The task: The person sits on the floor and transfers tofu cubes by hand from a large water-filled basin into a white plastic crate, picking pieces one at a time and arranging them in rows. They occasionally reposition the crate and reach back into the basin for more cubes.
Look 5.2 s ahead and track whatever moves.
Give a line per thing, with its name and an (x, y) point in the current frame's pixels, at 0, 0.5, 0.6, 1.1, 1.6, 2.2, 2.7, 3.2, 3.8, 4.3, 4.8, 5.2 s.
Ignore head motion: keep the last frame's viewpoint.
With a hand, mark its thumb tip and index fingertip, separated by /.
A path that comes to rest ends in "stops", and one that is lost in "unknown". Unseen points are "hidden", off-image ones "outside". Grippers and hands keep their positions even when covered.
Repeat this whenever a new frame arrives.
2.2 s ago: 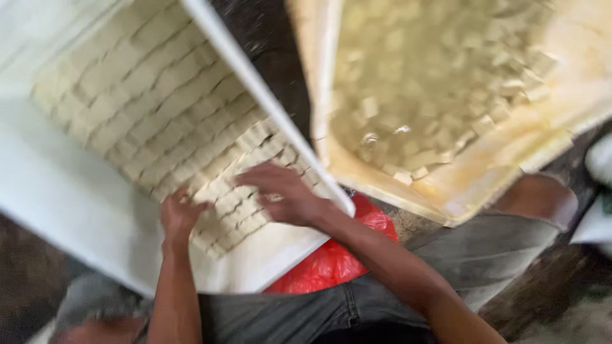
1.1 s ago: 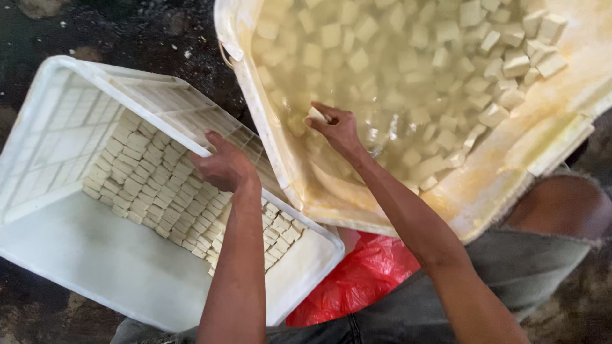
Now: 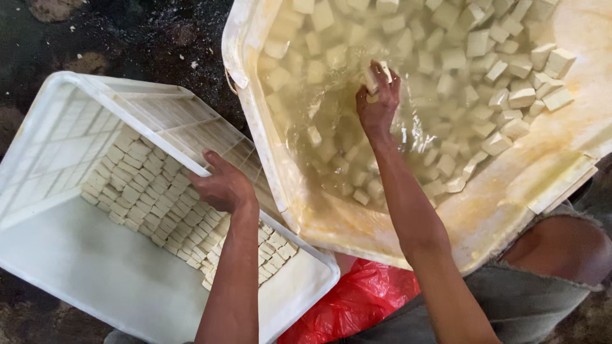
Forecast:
bunch of white tofu cubes: (376, 75) (369, 66) (371, 67) (313, 90) (325, 86) (318, 90) (291, 117) (213, 191) (238, 205) hidden hidden hidden
left hand: (208, 151)/(200, 169) (209, 150)/(200, 168) (210, 150)/(202, 166) (213, 148)/(209, 163) (212, 146)/(209, 160) (214, 143)/(212, 158) (224, 107)/(204, 125) (196, 215)/(181, 190) (242, 209)/(229, 202) (246, 203)/(225, 190) (191, 197)/(186, 194) (204, 144)/(195, 161)
right hand: (360, 85)/(369, 53) (359, 73)/(388, 34) (353, 72)/(385, 38) (311, 114)/(297, 74) (311, 93)/(319, 54) (297, 95)/(329, 62) (302, 142)/(292, 98) (237, 191)/(206, 199) (258, 200)/(237, 196) (336, 197)/(320, 195) (375, 166)/(371, 155) (420, 130)/(433, 116)

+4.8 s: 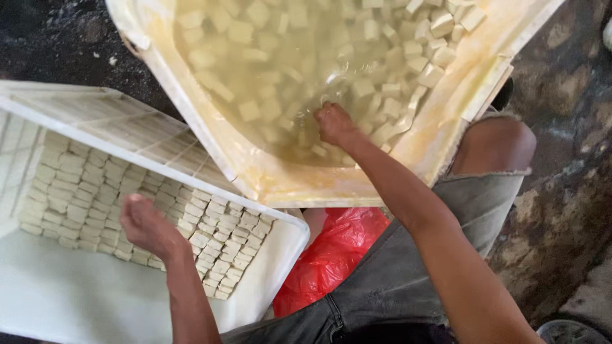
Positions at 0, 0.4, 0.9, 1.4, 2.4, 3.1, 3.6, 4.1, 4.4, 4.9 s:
bunch of white tofu cubes: hidden (361, 84) (338, 73) (333, 70) (309, 87) (183, 215) (175, 228) (170, 236) (170, 233) hidden
left hand: (135, 194)/(131, 194) (134, 135)/(132, 158) (134, 137)/(137, 161) (135, 136)/(143, 157) (147, 129)/(150, 145) (164, 226)/(175, 204) outside outside outside (130, 224)/(130, 217)
right hand: (320, 127)/(314, 118) (350, 82)/(358, 65) (327, 76)/(332, 49) (323, 78)/(326, 37) (300, 90)/(306, 65) (187, 249)/(161, 200) (183, 238)/(165, 246) (183, 261)/(169, 247) (174, 238)/(167, 240) (184, 220)/(167, 227)

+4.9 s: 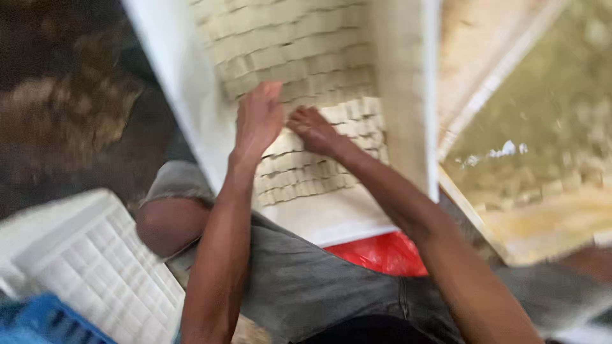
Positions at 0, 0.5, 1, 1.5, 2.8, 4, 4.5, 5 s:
bunch of white tofu cubes: hidden hidden (484, 169) (439, 150) (440, 85) (392, 93) (267, 121) (263, 120)
left hand: (280, 97)/(279, 90) (287, 133)/(274, 127) (276, 134)/(264, 130) (282, 137)/(265, 131) (281, 134)/(265, 133) (323, 130)/(287, 117) (341, 138)/(304, 120) (262, 122)/(256, 105)
right hand: (300, 132)/(283, 124) (467, 170)/(467, 159) (478, 167)/(490, 155) (432, 143)/(432, 147) (420, 83)/(468, 65) (389, 116)/(387, 70) (280, 127)/(255, 121) (284, 143)/(258, 112)

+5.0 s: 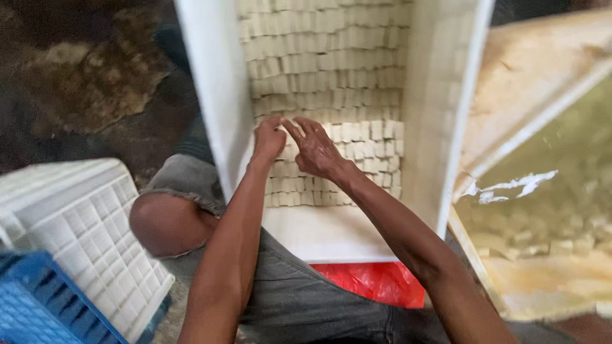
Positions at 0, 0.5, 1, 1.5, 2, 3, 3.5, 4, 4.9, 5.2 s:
bunch of white tofu cubes: hidden hidden (436, 204) (436, 193) (398, 176) (297, 132) (279, 135) (265, 136) hidden hidden
left hand: (285, 129)/(282, 111) (361, 135)/(344, 115) (433, 108)/(384, 95) (437, 112)/(394, 101) (453, 102)/(405, 95) (199, 19)/(195, 11) outside/(179, 16) (177, 5)/outside (332, 69)/(318, 63) (335, 70)/(317, 71)
right hand: (303, 154)/(283, 119) (444, 214)/(446, 196) (434, 205)/(433, 199) (437, 189)/(435, 187) (442, 150)/(460, 135) (297, 146)/(296, 123) (257, 125)/(247, 110) (250, 145)/(252, 121) (590, 244)/(597, 257) (578, 242)/(599, 251)

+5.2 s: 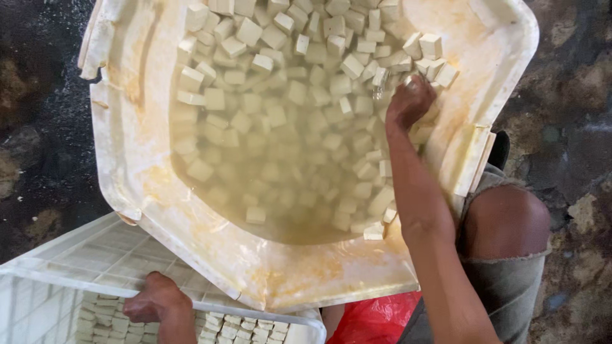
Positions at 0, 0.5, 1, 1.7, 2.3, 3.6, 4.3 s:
bunch of white tofu cubes: (410, 82) (347, 64) (345, 70) (341, 92) (319, 69) (299, 51) (256, 22)
left hand: (154, 275)/(150, 288) (156, 276)/(150, 289) (156, 271)/(150, 286) (160, 268)/(152, 277) (160, 267)/(154, 279) (168, 263)/(163, 277) (168, 270)/(166, 281)
right hand: (409, 81)/(422, 68) (340, 74)/(337, 49) (342, 74)/(340, 49) (334, 103)/(339, 73) (313, 73)/(324, 51) (291, 52)/(315, 28) (248, 34)/outside

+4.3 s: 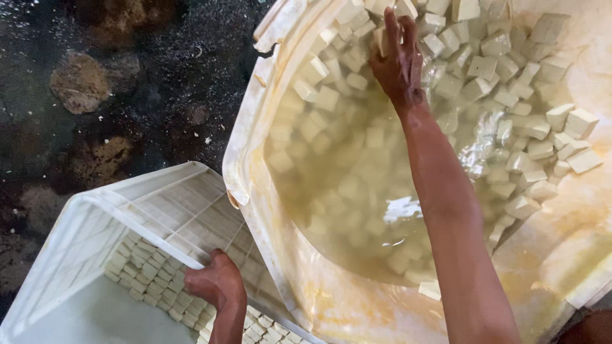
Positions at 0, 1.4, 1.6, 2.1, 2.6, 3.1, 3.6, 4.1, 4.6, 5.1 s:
bunch of white tofu cubes: (390, 38) (371, 58) (350, 122) outside outside outside (222, 239) (242, 232) hidden hidden
left hand: (214, 251)/(206, 259) (218, 244)/(212, 248) (221, 224)/(218, 234) outside/(224, 311) outside outside/(275, 323) (209, 273)/(211, 258) (240, 243)/(226, 228) (249, 255)/(249, 243) (213, 238)/(193, 240)
right hand: (374, 46)/(389, 7) (351, 71)/(393, 39) (333, 151)/(373, 87) outside outside outside (247, 248)/(219, 245) (270, 234)/(241, 222) (222, 287)/(221, 275) (572, 132)/outside

